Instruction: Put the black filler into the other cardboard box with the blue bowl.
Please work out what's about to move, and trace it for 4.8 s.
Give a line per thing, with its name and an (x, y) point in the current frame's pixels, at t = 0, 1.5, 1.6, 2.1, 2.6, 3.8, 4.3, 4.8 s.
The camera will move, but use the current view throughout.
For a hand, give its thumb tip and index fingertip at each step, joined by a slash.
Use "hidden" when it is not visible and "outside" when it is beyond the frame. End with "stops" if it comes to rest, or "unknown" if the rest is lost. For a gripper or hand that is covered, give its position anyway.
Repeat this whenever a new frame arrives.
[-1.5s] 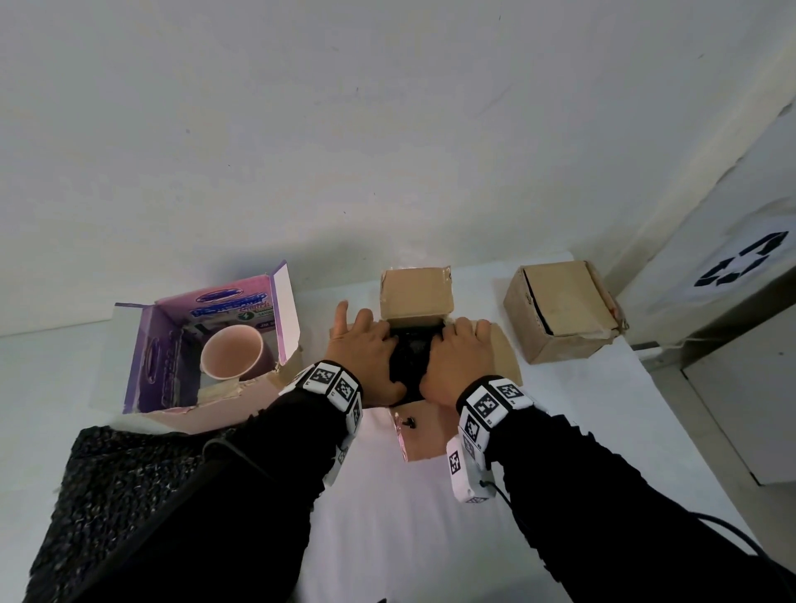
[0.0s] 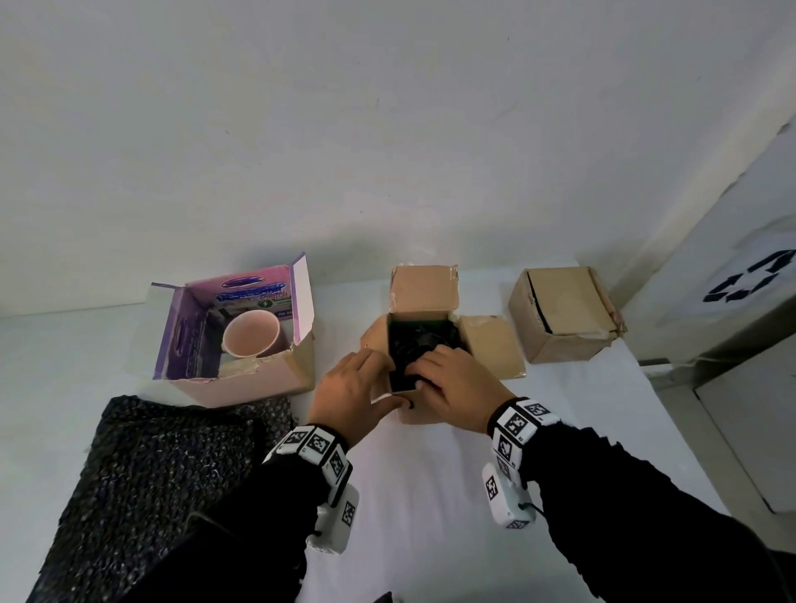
left hand: (408, 403)/(389, 373) (378, 378)/(373, 386) (373, 384)/(374, 388) (383, 390)/(379, 385) (389, 386)/(383, 379) (417, 391)/(415, 382) (423, 404)/(405, 383) (418, 404)/(403, 384)
right hand: (417, 383)/(407, 379) (420, 380)/(434, 389) (423, 364)/(426, 367) (408, 360)/(395, 353) (417, 353)/(400, 352) (461, 395)/(467, 385) (444, 354)/(444, 338) (443, 336)/(443, 330)

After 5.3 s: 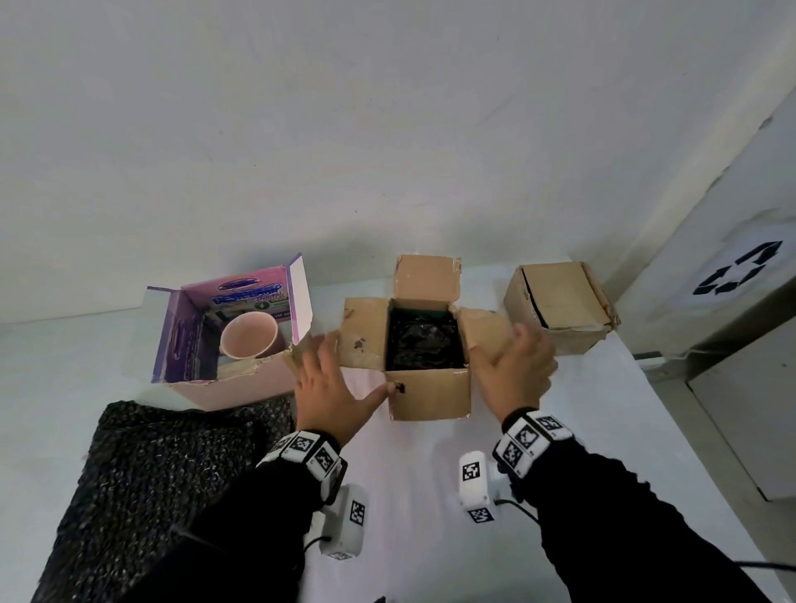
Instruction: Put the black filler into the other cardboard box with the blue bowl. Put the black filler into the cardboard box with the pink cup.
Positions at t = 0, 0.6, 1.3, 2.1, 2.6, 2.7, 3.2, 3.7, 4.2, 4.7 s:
small brown cardboard box: (427, 348) (426, 352) (424, 339) (432, 347) (434, 347) (435, 347) (437, 311) stops
black bubble wrap sheet: (155, 485) (155, 485) (155, 485) (155, 485) (155, 485) (155, 485) (155, 485) (155, 485) (170, 554) (112, 493)
left hand: (394, 384)/(339, 334) (389, 405)/(408, 364) (412, 352)/(375, 324) (405, 345)/(396, 360) (395, 360)/(398, 366) (396, 361)/(400, 367) (395, 357)/(396, 352) (242, 447)/(239, 443) (168, 540)/(151, 489) (121, 455)/(139, 448)
right hand: (477, 351)/(516, 329) (436, 359)/(443, 342) (442, 266)/(447, 285) (438, 353)/(435, 348) (445, 382)/(431, 348) (446, 382)/(428, 356) (445, 339)/(436, 330) (324, 413)/(317, 405) (222, 515)/(228, 476) (154, 519)/(175, 446)

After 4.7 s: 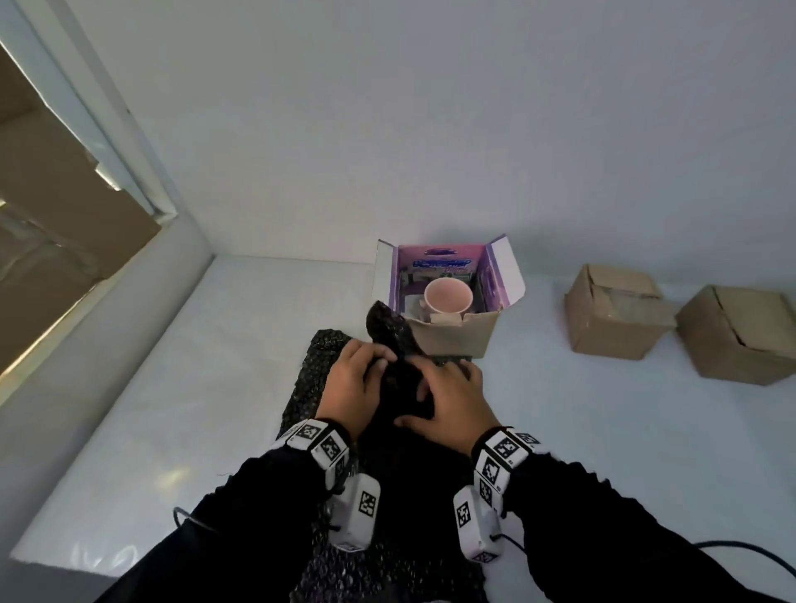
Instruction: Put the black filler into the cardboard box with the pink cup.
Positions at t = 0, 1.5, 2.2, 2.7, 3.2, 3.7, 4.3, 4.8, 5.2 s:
black bubble wrap sheet: (398, 379) (429, 253) (418, 267) (418, 281) (413, 287) stops
black bubble wrap sheet: hidden (412, 459) (412, 459) (412, 459) (412, 459) (388, 461) (397, 360) (426, 319) (444, 289)
left hand: (379, 359)/(392, 357) (415, 262)/(412, 246) (406, 283)/(406, 271) (403, 281)/(410, 269) (392, 324)/(397, 303) (365, 461)/(368, 405) (371, 331)/(381, 315) (415, 330)/(420, 306) (429, 285)/(436, 263)
right hand: (395, 416)/(405, 366) (447, 262)/(437, 246) (437, 270)/(434, 258) (437, 272)/(433, 277) (421, 320)/(414, 315) (389, 445)/(393, 427) (389, 354)/(403, 326) (438, 327)/(444, 305) (451, 293)/(457, 268)

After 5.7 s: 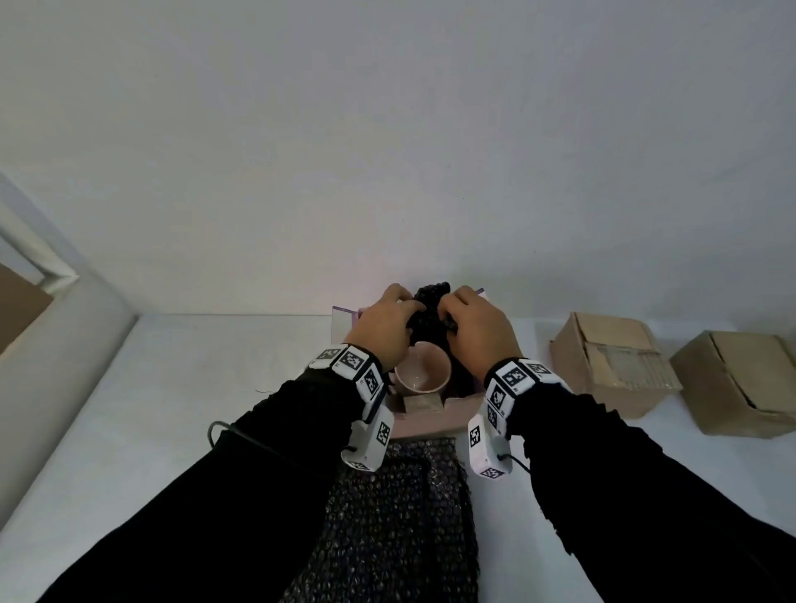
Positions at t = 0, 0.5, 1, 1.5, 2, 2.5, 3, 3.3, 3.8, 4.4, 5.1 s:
black bubble wrap sheet: (430, 313) (430, 332) (435, 331) (435, 331) (424, 335) (445, 357) (445, 357) (445, 357) (445, 357) (445, 357) hidden
black bubble wrap sheet: (398, 522) (398, 522) (398, 522) (398, 522) (398, 522) (398, 522) (375, 547) (376, 500) (392, 419) (414, 404) (419, 327)
left hand: (404, 333)/(422, 311) (399, 332)/(416, 318) (404, 352)/(417, 333) (401, 361)/(412, 342) (407, 374)/(411, 346) (389, 430)/(401, 413) (347, 564)/(356, 516) (344, 525)/(276, 453) (372, 459)/(361, 438) (350, 469)/(368, 432) (389, 399)/(373, 347)
right hand: (454, 330)/(446, 322) (457, 345)/(455, 336) (453, 344)/(454, 354) (452, 347)/(447, 353) (450, 343)/(445, 350) (430, 412)/(429, 406) (399, 537)/(400, 518) (412, 470)/(408, 455) (387, 513)/(421, 424) (461, 416)/(447, 397) (468, 358)/(469, 322)

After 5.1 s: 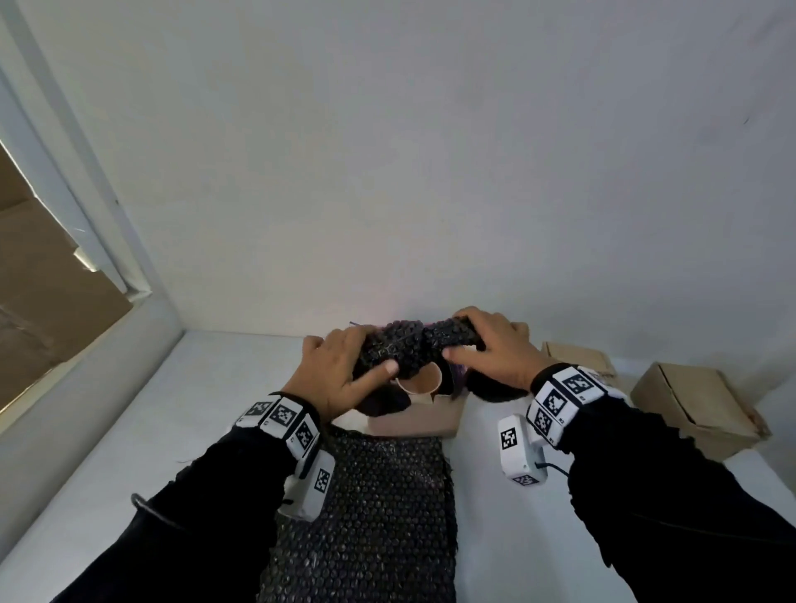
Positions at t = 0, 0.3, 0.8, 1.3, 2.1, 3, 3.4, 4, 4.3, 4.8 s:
black bubble wrap sheet: (417, 344) (419, 320) (417, 354) (412, 364) (379, 370) (397, 368) (415, 397) (420, 405) stops
left hand: (389, 365)/(380, 337) (383, 337)/(391, 316) (408, 413)/(408, 411) (407, 395)/(404, 398) (432, 402)/(405, 413) (380, 376)/(386, 353) (413, 393)/(405, 399) (405, 393)/(413, 383) (404, 392)/(412, 377) (409, 397)/(410, 402)
right hand: (447, 346)/(451, 325) (471, 309)/(453, 292) (462, 370)/(455, 370) (436, 383)/(456, 389) (438, 348)/(432, 336) (408, 361)/(390, 308) (426, 392)/(428, 391) (433, 387)/(437, 390) (437, 388)/(425, 380) (434, 389)/(447, 397)

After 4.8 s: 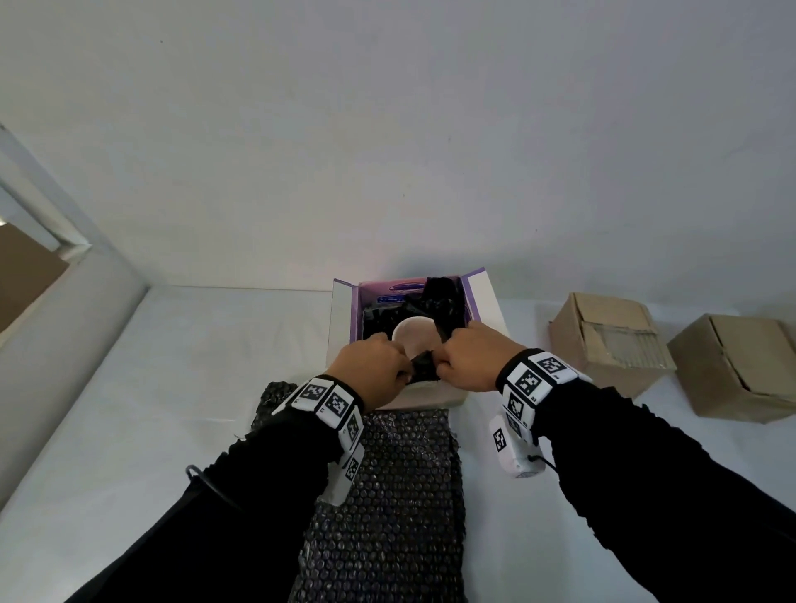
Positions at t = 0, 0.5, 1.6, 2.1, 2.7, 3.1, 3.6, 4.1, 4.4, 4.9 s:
black bubble wrap sheet: (423, 366) (421, 362) (431, 362) (431, 363) (414, 314) (416, 312) (403, 315) (413, 316) stops
black bubble wrap sheet: (392, 504) (392, 504) (392, 504) (392, 504) (392, 504) (392, 504) (392, 504) (392, 504) (392, 504) (377, 537)
left hand: (409, 371)/(410, 374) (409, 367)/(406, 337) (418, 342)/(415, 308) (427, 357)/(416, 347) (399, 383)/(422, 363) (414, 372)/(409, 355) (393, 342)/(392, 335) (399, 403)/(400, 381) (389, 497)/(394, 462) (367, 516)/(363, 438)
right hand: (439, 361)/(455, 369) (430, 328)/(427, 308) (461, 338)/(455, 332) (433, 375)/(443, 365) (448, 382)/(435, 371) (440, 321)/(435, 313) (424, 316)/(420, 311) (452, 376)/(439, 367) (431, 481)/(439, 471) (420, 464)/(416, 458)

